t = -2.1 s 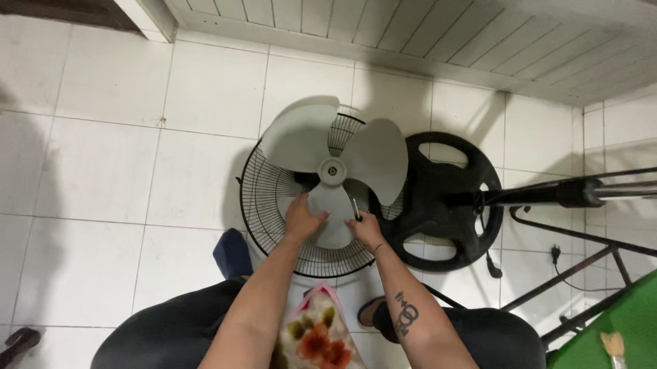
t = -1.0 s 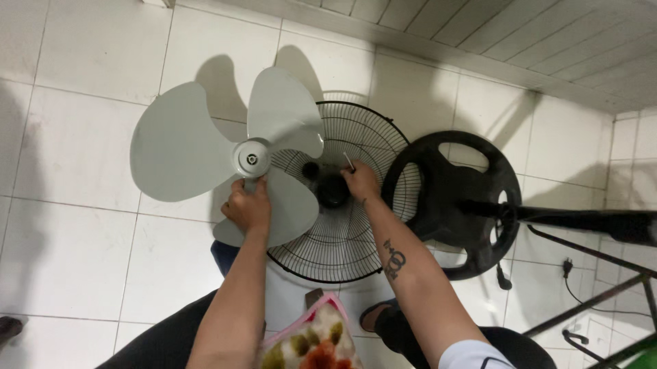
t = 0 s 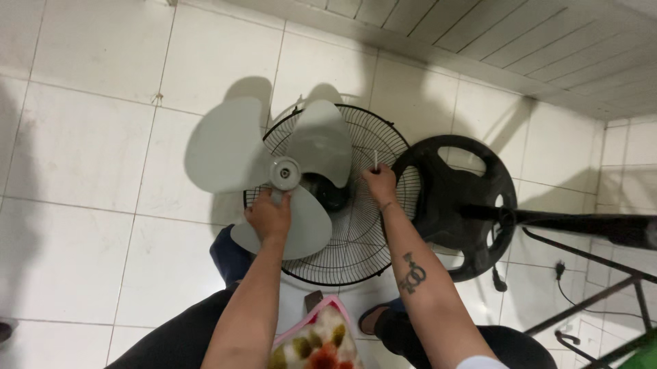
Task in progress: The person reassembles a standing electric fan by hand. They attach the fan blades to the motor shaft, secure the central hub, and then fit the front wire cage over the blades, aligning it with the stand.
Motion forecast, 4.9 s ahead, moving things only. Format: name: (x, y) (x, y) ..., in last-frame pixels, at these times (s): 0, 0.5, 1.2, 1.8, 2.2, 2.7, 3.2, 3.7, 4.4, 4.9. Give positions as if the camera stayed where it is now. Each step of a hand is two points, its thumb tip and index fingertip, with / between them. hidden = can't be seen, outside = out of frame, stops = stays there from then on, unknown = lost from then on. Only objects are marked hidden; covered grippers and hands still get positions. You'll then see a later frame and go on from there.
grey three-blade fan propeller: (284, 173) (331, 185) stops
black-handled screwdriver: (376, 164) (411, 173) (634, 255) outside outside outside outside outside outside hidden
small metal screw: hidden hidden (589, 256) outside outside hidden outside outside outside outside
left hand: (288, 194)/(270, 191) (349, 182)/(339, 170) (606, 271)/(621, 251) outside unknown
right hand: (364, 172)/(367, 174) (395, 175)/(396, 170) (597, 258)/(585, 245) outside outside outside outside outside outside unknown

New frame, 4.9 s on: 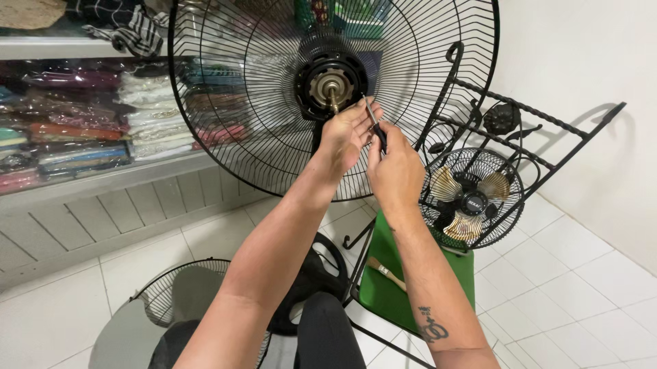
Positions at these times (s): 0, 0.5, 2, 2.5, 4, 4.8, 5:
black-handled screwdriver: (377, 127) (372, 119) (382, 112) (383, 111) (372, 113) stops
small metal screw: (363, 96) (363, 96) (364, 91) (364, 90) (349, 97) hidden hidden
left hand: (362, 101)/(370, 101) (362, 100)/(371, 101) (372, 96)/(381, 102) (377, 96)/(385, 106) (377, 104)/(384, 105) (377, 106)/(388, 100) (380, 102)/(390, 102)
right hand: (375, 138)/(382, 125) (371, 133)/(383, 130) (379, 125)/(398, 120) (382, 124)/(403, 127) (376, 123)/(393, 119) (379, 120)/(403, 123) (376, 124)/(397, 118)

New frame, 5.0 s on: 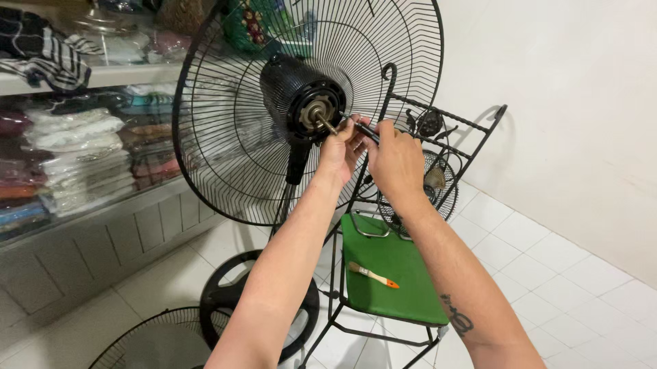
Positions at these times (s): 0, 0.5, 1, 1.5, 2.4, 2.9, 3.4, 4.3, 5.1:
black-handled screwdriver: (362, 127) (362, 127) (358, 124) (357, 123) (355, 123) (358, 127) (351, 120) (357, 121) (313, 255)
left hand: (350, 118)/(358, 117) (353, 115)/(359, 119) (345, 115)/(352, 122) (343, 112)/(352, 118) (343, 114)/(350, 118) (342, 116)/(351, 113) (326, 127)/(335, 130) (333, 121)/(330, 133) (246, 253)/(244, 260)
right hand: (365, 138)/(380, 131) (362, 135)/(379, 135) (359, 127)/(379, 138) (358, 126)/(371, 140) (357, 130)/(372, 139) (358, 138)/(375, 135) (365, 138)/(365, 131) (357, 125)/(358, 128) (310, 256)/(312, 253)

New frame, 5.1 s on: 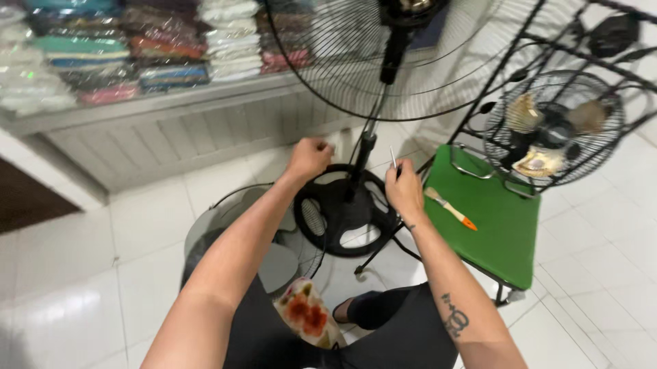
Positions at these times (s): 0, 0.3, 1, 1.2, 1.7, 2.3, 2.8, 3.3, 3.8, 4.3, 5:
grey three-blade fan propeller: (251, 251) (251, 251) (251, 251) (248, 241) (247, 243) (277, 192) (282, 183) (286, 181) (284, 187) (274, 211) (263, 230)
black-handled screwdriver: (396, 167) (352, 205) (291, 242) (285, 246) (285, 252) (313, 205) (314, 204) (316, 205) (315, 209) (308, 232) (303, 227)
left hand: (333, 145)/(330, 153) (286, 191)/(282, 194) (242, 265)/(237, 266) (247, 270)/(237, 267) (247, 267)/(236, 260) (225, 252)/(225, 244) (244, 247)/(242, 237) (247, 243)/(244, 238) (242, 248)/(243, 242) (219, 244)/(218, 243) (237, 202)/(238, 198)
right hand: (392, 166)/(396, 165) (350, 207)/(352, 208) (289, 248)/(294, 246) (281, 256)/(286, 242) (282, 262)/(288, 261) (307, 212)/(312, 210) (307, 207)/(312, 206) (308, 208)/(313, 209) (307, 212)/(313, 212) (301, 236)/(306, 238) (299, 232)/(300, 227)

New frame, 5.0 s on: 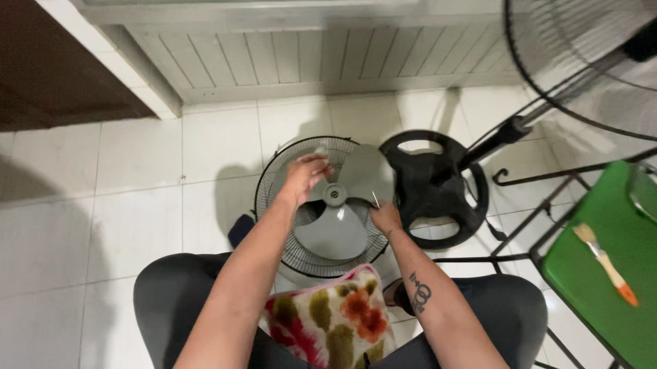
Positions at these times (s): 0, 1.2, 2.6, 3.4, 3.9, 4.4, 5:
grey three-blade fan propeller: (335, 195) (341, 212) stops
black-handled screwdriver: (377, 203) (441, 163) (449, 167) (456, 176) (444, 179) (512, 163) outside
small metal screw: hidden (424, 164) (427, 145) (424, 155) (423, 163) (492, 138) outside
left hand: (323, 161)/(324, 156) (422, 168)/(425, 161) (419, 145)/(422, 148) (421, 154)/(422, 155) (419, 162)/(419, 165) (488, 126)/(493, 128) outside
right hand: (372, 207)/(373, 202) (428, 167)/(424, 171) (448, 178)/(448, 160) (454, 189)/(457, 170) (452, 191)/(447, 180) (507, 176)/(514, 158) outside

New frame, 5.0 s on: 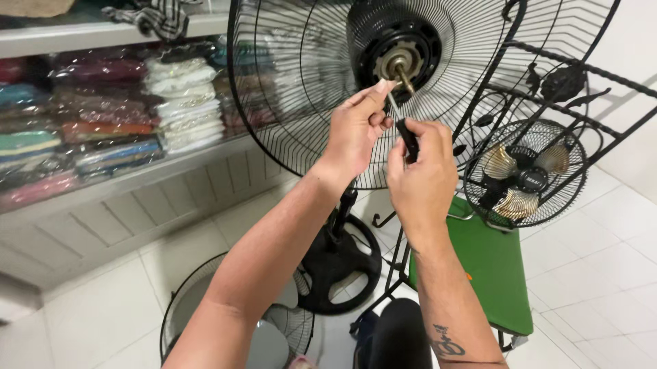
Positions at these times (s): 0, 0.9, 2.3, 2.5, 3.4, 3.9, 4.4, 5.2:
black-handled screwdriver: (403, 128) (369, 87) (373, 102) (365, 101) (375, 102) (381, 108) (380, 101) (377, 102)
small metal screw: (387, 89) (368, 75) (352, 69) (344, 68) (346, 71) (356, 74) stops
left hand: (382, 84)/(395, 86) (363, 79)/(379, 83) (374, 93)/(388, 98) (376, 87)/(387, 98) (373, 83)/(390, 92) (372, 82)/(389, 91) (376, 86)/(394, 93) (377, 85)/(391, 97)
right hand: (397, 140)/(409, 124) (374, 115)/(377, 97) (369, 119)/(399, 103) (368, 123)/(387, 108) (375, 122)/(408, 117) (379, 125)/(413, 117) (377, 120)/(408, 110) (379, 115)/(403, 125)

